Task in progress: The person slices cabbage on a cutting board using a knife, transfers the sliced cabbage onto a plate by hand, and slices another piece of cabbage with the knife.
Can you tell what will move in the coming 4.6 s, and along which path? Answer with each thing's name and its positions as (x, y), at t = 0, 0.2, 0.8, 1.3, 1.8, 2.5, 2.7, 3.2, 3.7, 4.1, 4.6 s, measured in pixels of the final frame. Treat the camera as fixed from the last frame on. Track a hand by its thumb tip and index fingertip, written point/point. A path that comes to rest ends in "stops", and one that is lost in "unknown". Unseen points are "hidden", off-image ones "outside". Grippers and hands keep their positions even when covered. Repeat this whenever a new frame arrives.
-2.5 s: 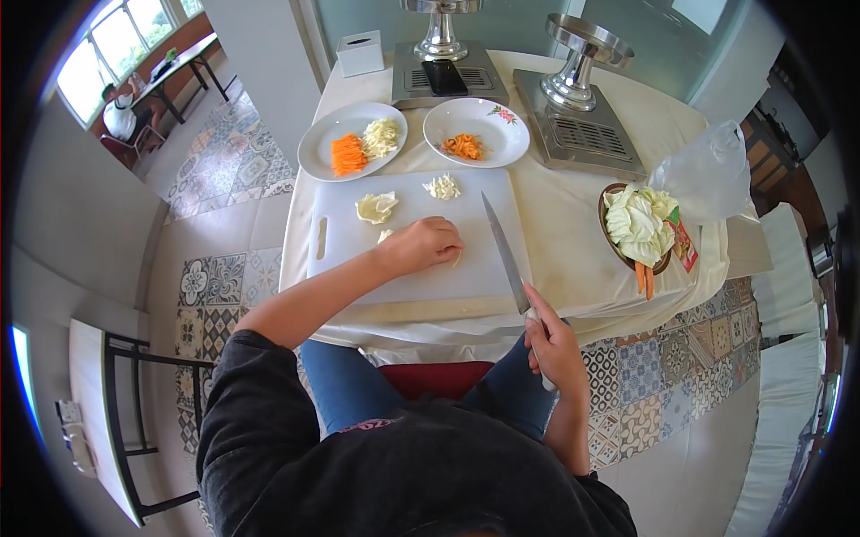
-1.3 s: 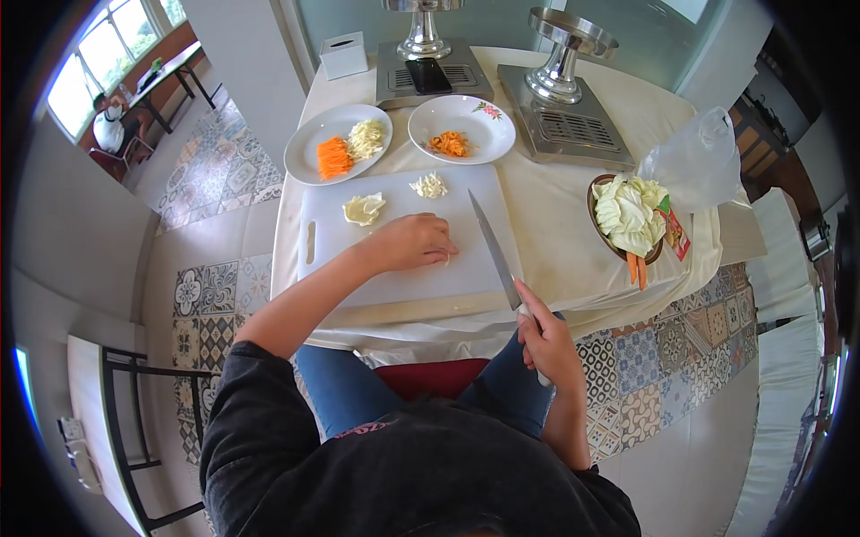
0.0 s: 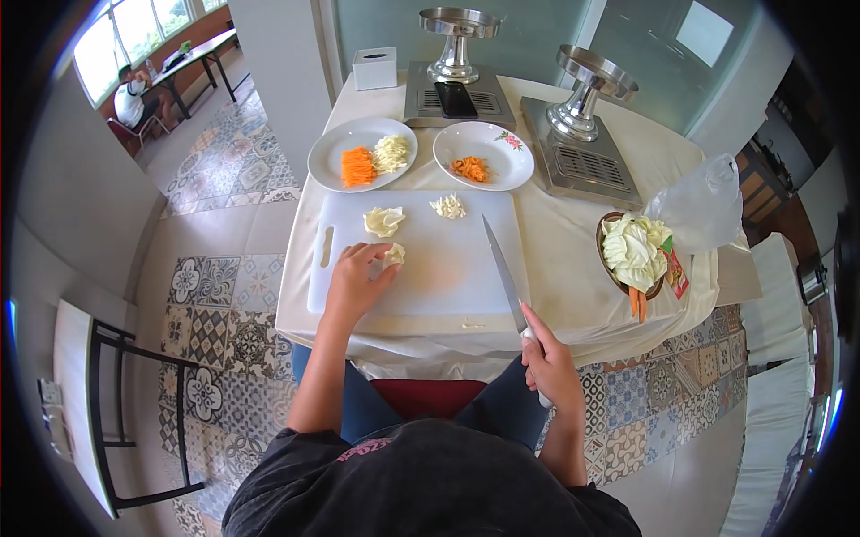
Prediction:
kitchen knife with white handle: (513, 303) (513, 304) (511, 303) (510, 304) (494, 319) (474, 319) (466, 319) (461, 318) (469, 330) (454, 305) (456, 306)
small folded cabbage piece: (394, 255) (400, 256) (424, 277) (425, 274) (425, 275) (433, 283) (434, 284) (436, 284) (435, 282) stops
left hand: (393, 268)/(389, 250) (396, 271)/(394, 252) (396, 279)/(408, 261) (424, 287)/(414, 279) (404, 283)/(421, 271) (429, 300)/(432, 278) (431, 299)/(433, 284) (434, 297)/(433, 283) stops
right hand: (526, 344)/(524, 306) (525, 344)/(523, 305) (520, 342)/(521, 306) (518, 343)/(520, 305) (508, 361)/(506, 322) (488, 363)/(486, 325) (481, 360)/(477, 319) (472, 363)/(469, 322) (485, 372)/(481, 329) (465, 345)/(462, 306) (475, 349)/(469, 312)

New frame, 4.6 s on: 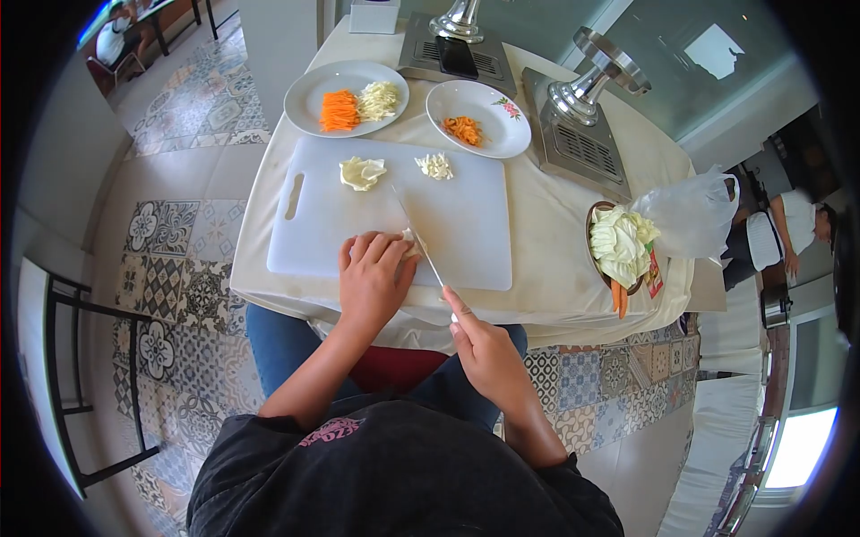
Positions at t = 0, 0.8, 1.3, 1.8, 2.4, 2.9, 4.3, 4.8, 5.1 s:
kitchen knife with white handle: (437, 278) (433, 277) (446, 311) (425, 267) (442, 281) (441, 280) (443, 304) (436, 290) (423, 272)
right hand: (453, 328)/(451, 287) (444, 332)/(444, 286) (462, 367)/(462, 319) (432, 315)/(434, 268) (453, 327)/(447, 286) (454, 327)/(446, 288) (454, 352)/(454, 304) (443, 337)/(446, 292) (429, 319)/(430, 275)

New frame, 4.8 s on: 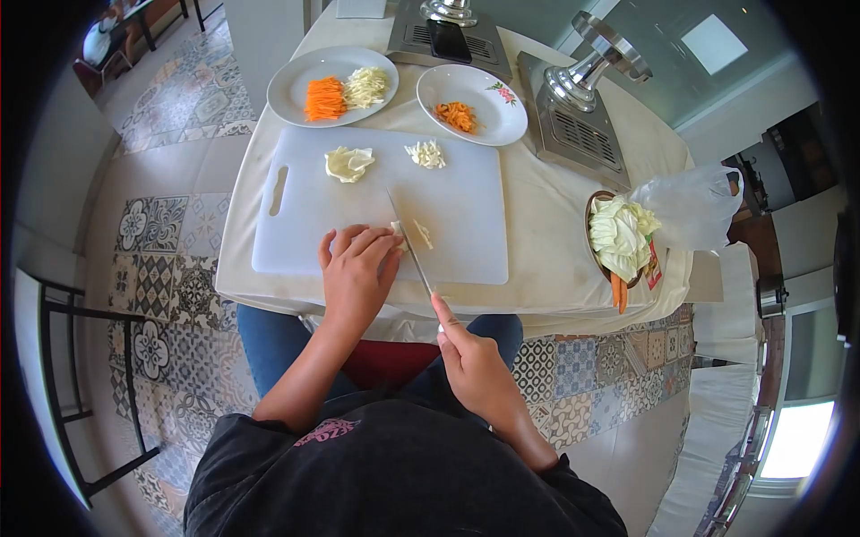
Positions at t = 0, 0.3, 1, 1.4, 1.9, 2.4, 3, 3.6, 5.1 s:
kitchen knife with white handle: (429, 289) (415, 270) (444, 285) (440, 286) (433, 280) (433, 277) (443, 302) (438, 292) (435, 288)
right hand: (437, 338)/(439, 290) (423, 319)/(422, 272) (455, 336)/(454, 289) (453, 334)/(451, 288) (445, 334)/(445, 288) (441, 321)/(440, 277) (458, 348)/(455, 308) (448, 342)/(445, 299) (447, 338)/(450, 286)

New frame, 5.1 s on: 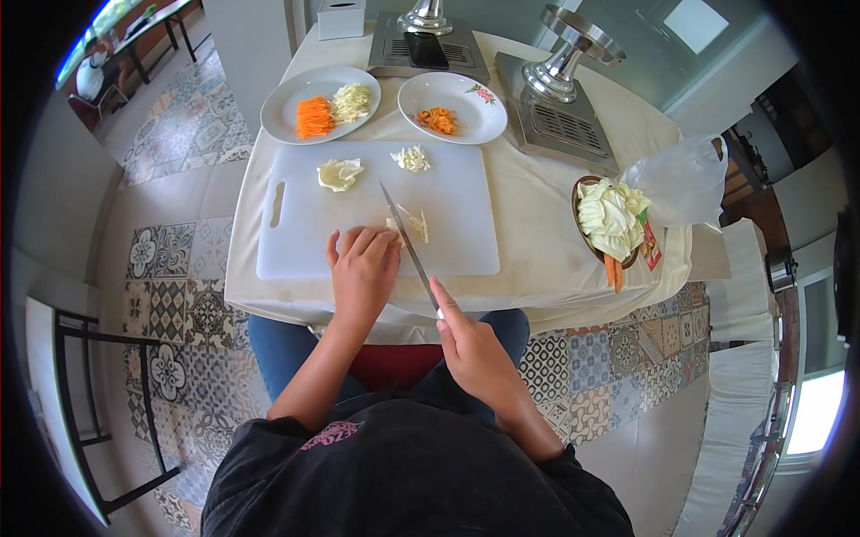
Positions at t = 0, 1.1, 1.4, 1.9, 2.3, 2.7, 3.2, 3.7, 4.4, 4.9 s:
kitchen knife with white handle: (425, 279) (413, 269) (425, 287) (418, 278) (427, 282) (434, 270) (433, 269) (444, 277) (459, 271) (440, 277)
left hand: (394, 246)/(393, 237) (393, 245)/(390, 238) (392, 246)/(390, 241) (392, 247)/(389, 243) (390, 247)/(387, 244) (391, 250)/(392, 235) (388, 249)/(405, 225) (389, 256)/(408, 235) (389, 250)/(404, 236) (399, 244)/(395, 236)
right hand: (440, 327)/(438, 276) (428, 318)/(424, 268) (440, 339)/(435, 287) (428, 329)/(426, 277) (444, 330)/(436, 283) (452, 317)/(441, 277) (450, 314)/(442, 274) (461, 310)/(450, 275) (476, 320)/(471, 278) (450, 323)/(447, 284)

